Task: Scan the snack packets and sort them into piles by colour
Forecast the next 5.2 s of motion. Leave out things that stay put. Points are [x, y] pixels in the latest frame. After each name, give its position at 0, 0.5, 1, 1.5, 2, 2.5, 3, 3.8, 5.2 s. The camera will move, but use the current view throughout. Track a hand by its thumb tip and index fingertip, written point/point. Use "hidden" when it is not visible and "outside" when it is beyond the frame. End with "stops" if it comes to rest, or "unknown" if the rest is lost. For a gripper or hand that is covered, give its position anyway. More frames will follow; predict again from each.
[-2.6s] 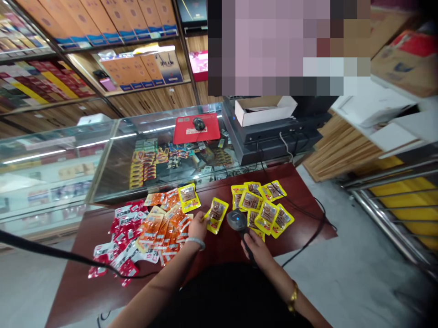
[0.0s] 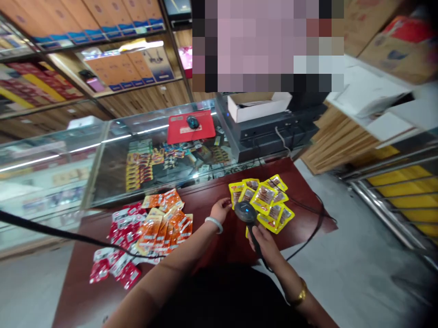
black handheld barcode scanner: [247, 217] [199, 236] [199, 228] [199, 222] [207, 210] [208, 211] [210, 211] [218, 214] [222, 210]
orange snack packet: hidden hidden [158, 224] [159, 214] [190, 199] [213, 188] stops
orange snack packet: hidden hidden hidden [170, 200] [170, 200] [168, 198] [193, 206] [206, 197] [218, 188]
orange snack packet: hidden hidden hidden hidden hidden hidden [173, 207] [173, 207] [213, 201]
left hand: [232, 205]/[230, 199] [180, 224]/[165, 223] [178, 225]/[173, 220] [173, 219]/[174, 224] [201, 208]/[202, 211] [187, 205]/[174, 196] [195, 209]/[186, 206] [206, 198]/[204, 198] [217, 208]/[213, 205]
right hand: [252, 226]/[251, 232] [205, 244]/[204, 243] [205, 236]/[206, 235] [204, 228]/[204, 230] [212, 216]/[211, 219] [213, 217]/[215, 222] [215, 218]/[216, 221] [222, 220]/[221, 222] [227, 217]/[228, 222]

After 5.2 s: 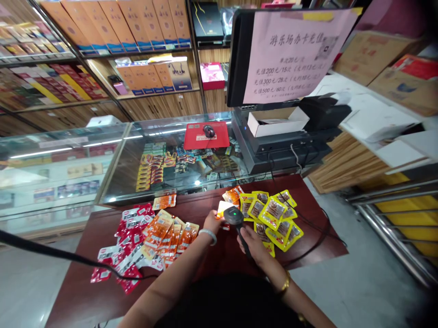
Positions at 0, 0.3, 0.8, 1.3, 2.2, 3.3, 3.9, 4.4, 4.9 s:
black handheld barcode scanner: [235, 220] [232, 226] [225, 236] [228, 237] [237, 232] [224, 244] [231, 239] [223, 243] [224, 249]
orange snack packet: [224, 210] [234, 207] stops
orange snack packet: [190, 236] [190, 236] [191, 235] [206, 237] hidden [234, 222] stops
orange snack packet: hidden hidden hidden hidden hidden [205, 236] [239, 235] stops
orange snack packet: hidden hidden hidden hidden hidden hidden [178, 263] [184, 268] [212, 247]
left hand: [227, 218]/[223, 214] [201, 234]/[195, 221] [190, 240]/[183, 225] [194, 247]/[193, 239] unknown
right hand: [241, 228]/[240, 233] [238, 234]/[238, 238] [232, 245]/[230, 246] [235, 247]/[233, 249] [243, 240]/[241, 243] [230, 253]/[227, 249] [237, 250]/[236, 253] [229, 253]/[227, 254] [231, 259]/[228, 258]

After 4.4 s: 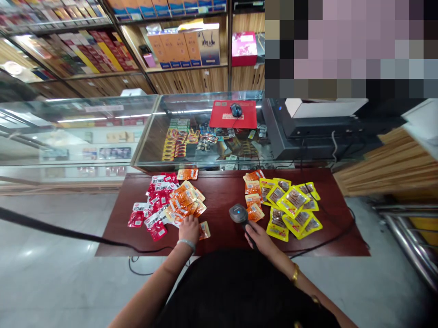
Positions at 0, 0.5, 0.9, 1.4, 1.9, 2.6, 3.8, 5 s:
black handheld barcode scanner: [240, 217] [242, 221] [246, 217] [215, 215] [228, 209] [233, 208] [220, 217] [235, 210]
orange snack packet: [202, 231] [228, 219] [246, 206] [247, 212] [247, 212] hidden hidden hidden
orange snack packet: hidden hidden hidden hidden [212, 202] [248, 200] [248, 200] hidden
orange snack packet: hidden hidden hidden hidden hidden [195, 196] [234, 194] [234, 194]
orange snack packet: hidden hidden hidden hidden hidden hidden [172, 213] [246, 205]
left hand: [199, 227]/[197, 224] [224, 220]/[224, 211] [242, 214]/[242, 203] [184, 203]/[177, 196] [212, 207]/[209, 203] [210, 213]/[206, 198] [192, 225]/[184, 211] [222, 213]/[222, 204]
right hand: [246, 226]/[243, 227] [249, 230]/[243, 230] [253, 227]/[249, 230] [222, 221]/[219, 222] [234, 217]/[232, 219] [239, 216]/[240, 222] [224, 224]/[224, 226] [241, 218]/[242, 224]

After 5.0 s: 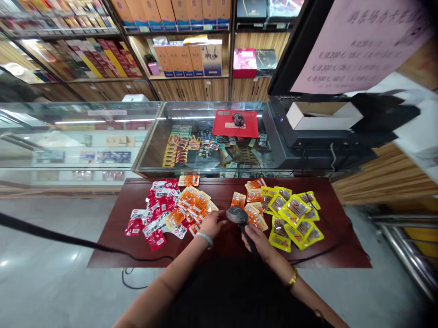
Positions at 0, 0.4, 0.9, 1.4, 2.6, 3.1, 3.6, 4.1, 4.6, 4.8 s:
black handheld barcode scanner: [238, 219] [233, 222] [235, 224] [238, 222] [245, 217] [236, 222] [232, 223] [237, 214] [225, 217] [227, 217]
orange snack packet: hidden [217, 213] [219, 217] [229, 207] hidden hidden hidden hidden hidden hidden
orange snack packet: hidden [205, 204] [205, 204] [205, 204] [232, 206] [240, 203] [240, 203] hidden hidden hidden
orange snack packet: hidden hidden hidden [195, 228] [195, 228] [208, 233] [217, 218] [235, 195] stops
left hand: [224, 221]/[224, 212] [220, 229]/[220, 213] [216, 225]/[211, 214] [222, 212]/[221, 208] [232, 214]/[229, 208] [197, 231]/[198, 219] [214, 227]/[208, 219] [224, 211]/[221, 202] [216, 223]/[214, 206] [206, 222]/[201, 207]
right hand: [245, 227]/[245, 233] [239, 230]/[239, 234] [242, 232]/[240, 236] [244, 231]/[244, 236] [251, 227]/[249, 232] [243, 230]/[243, 235] [239, 232]/[234, 230] [243, 224]/[242, 227] [231, 223]/[229, 226] [232, 224]/[231, 227]

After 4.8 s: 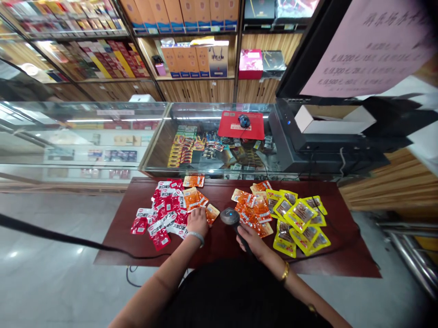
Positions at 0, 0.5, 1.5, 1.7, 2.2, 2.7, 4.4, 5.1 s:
black handheld barcode scanner: [231, 220] [231, 224] [233, 221] [225, 226] [229, 227] [240, 227] [232, 215] [231, 219]
orange snack packet: hidden hidden [201, 216] [194, 220] [212, 215] [225, 204] hidden hidden
orange snack packet: hidden hidden [192, 198] [192, 198] [192, 198] [192, 198] hidden [244, 202]
orange snack packet: hidden hidden [199, 203] [199, 203] [199, 203] [199, 203] [199, 203] [213, 207]
left hand: [209, 223]/[205, 208] [210, 224]/[206, 212] [201, 219]/[191, 212] [192, 227]/[182, 221] [209, 218]/[209, 220] [226, 207]/[228, 207] unknown
right hand: [237, 227]/[236, 230] [237, 231]/[235, 233] [240, 230]/[237, 232] [233, 233]/[230, 235] [237, 237]/[232, 236] [248, 236]/[247, 241] [239, 224]/[237, 228] [237, 225]/[236, 229]

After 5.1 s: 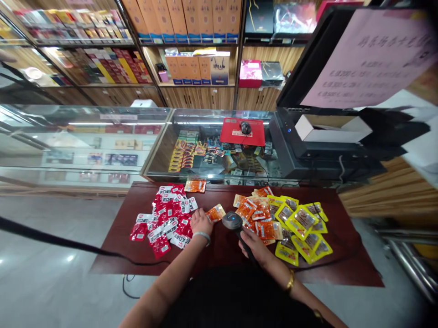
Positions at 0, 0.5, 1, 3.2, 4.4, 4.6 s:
black handheld barcode scanner: [234, 225] [234, 221] [237, 218] [242, 220] [227, 220] [228, 210]
orange snack packet: [216, 213] [219, 217] [245, 205] hidden hidden hidden
orange snack packet: [196, 186] [196, 186] [196, 186] [242, 202] stops
red and white snack packet: hidden hidden hidden [193, 228] [208, 220] [219, 212]
left hand: [213, 219]/[204, 211] [215, 222]/[212, 217] [218, 197]/[210, 188] [237, 220]/[239, 215] [203, 223]/[201, 222] [213, 215]/[213, 214]
right hand: [241, 232]/[239, 236] [241, 230]/[236, 231] [243, 227]/[242, 231] [247, 230]/[247, 236] [233, 228]/[230, 230] [233, 217]/[231, 220]

